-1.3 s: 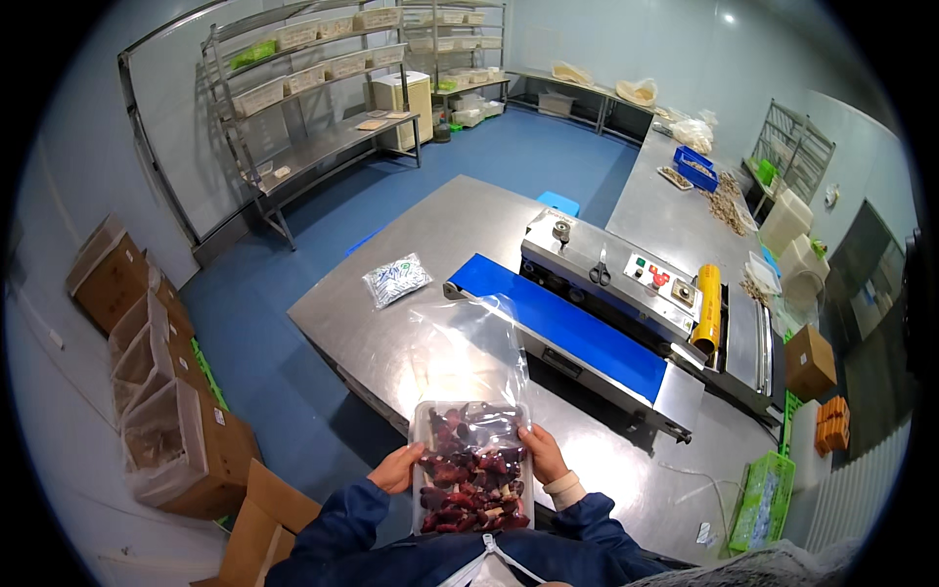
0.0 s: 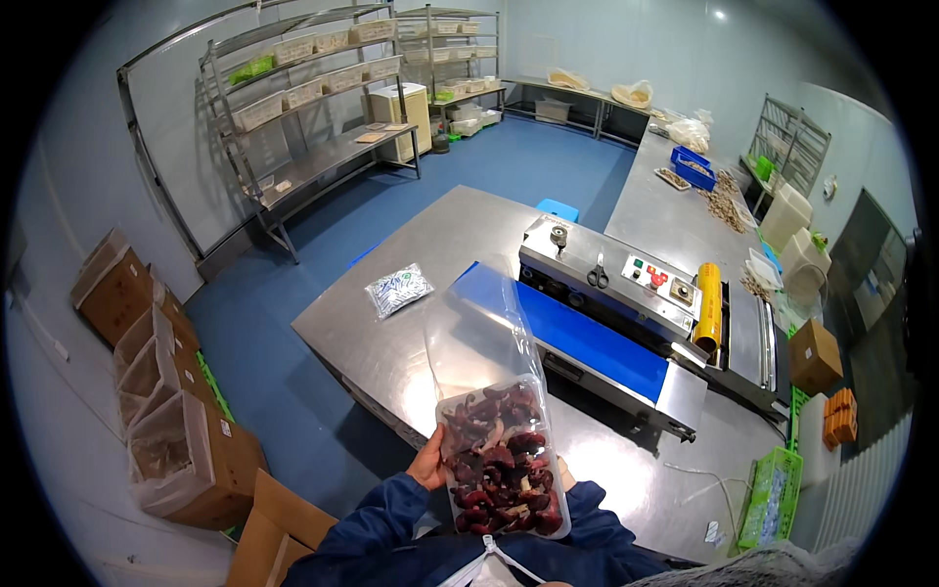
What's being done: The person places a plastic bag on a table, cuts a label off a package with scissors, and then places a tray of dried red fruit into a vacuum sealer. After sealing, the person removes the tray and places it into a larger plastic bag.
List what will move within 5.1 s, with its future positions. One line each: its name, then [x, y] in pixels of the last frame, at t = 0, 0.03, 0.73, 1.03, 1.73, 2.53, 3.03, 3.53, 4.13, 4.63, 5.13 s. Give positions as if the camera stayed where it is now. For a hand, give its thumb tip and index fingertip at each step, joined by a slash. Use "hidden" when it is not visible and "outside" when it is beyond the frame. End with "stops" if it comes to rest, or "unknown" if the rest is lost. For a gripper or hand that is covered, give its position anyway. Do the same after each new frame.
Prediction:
clear tray of dried red fruit: [500, 461] [500, 461] [507, 461] [506, 461] [494, 464] [481, 470] [483, 468] [459, 429] [472, 446] [493, 408] [482, 417]
clear plastic bag: [486, 367] [485, 367] [490, 366] [489, 367] [484, 370] [475, 392] [481, 407] [423, 389] [435, 409] [467, 367] [464, 389]
right hand: [516, 453]/[518, 424] [515, 453]/[517, 424] [524, 434]/[527, 406] [532, 427]/[535, 401] [545, 439]/[546, 436] [534, 443]/[519, 438] [537, 461]/[524, 461] [526, 473]/[515, 472] [523, 484]/[514, 475] [535, 454]/[528, 447] [522, 459]/[518, 453]

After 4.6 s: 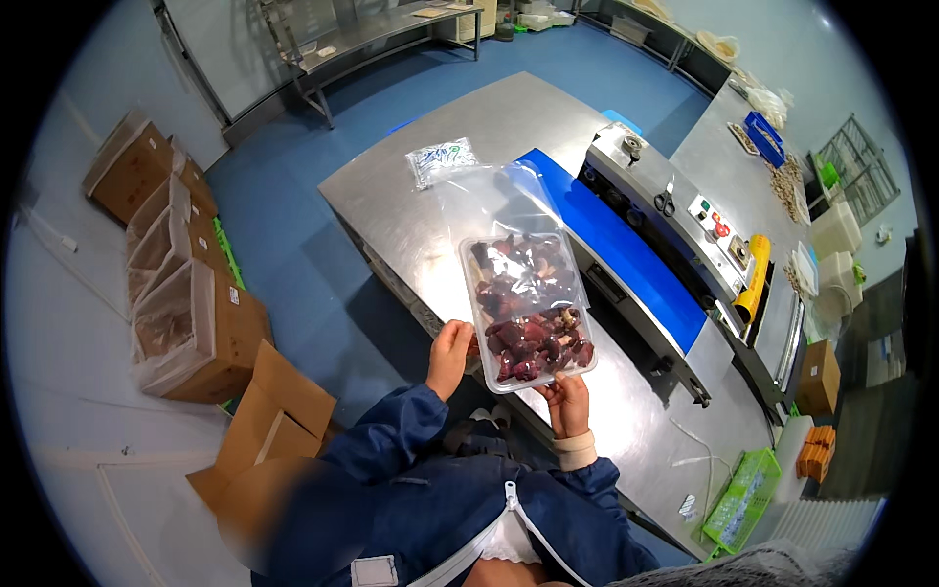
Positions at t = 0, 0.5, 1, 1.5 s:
clear tray of dried red fruit: [528, 311] [513, 318] [494, 337] [476, 335]
clear plastic bag: [511, 260] [501, 284] [478, 307] [487, 341]
left hand: [465, 325]/[473, 333] [461, 343]/[449, 340] [486, 337]/[482, 338] [529, 399]/[526, 395]
right hand: [560, 373]/[555, 363] [545, 374]/[542, 366] [517, 388]/[519, 388] [516, 382]/[518, 381]

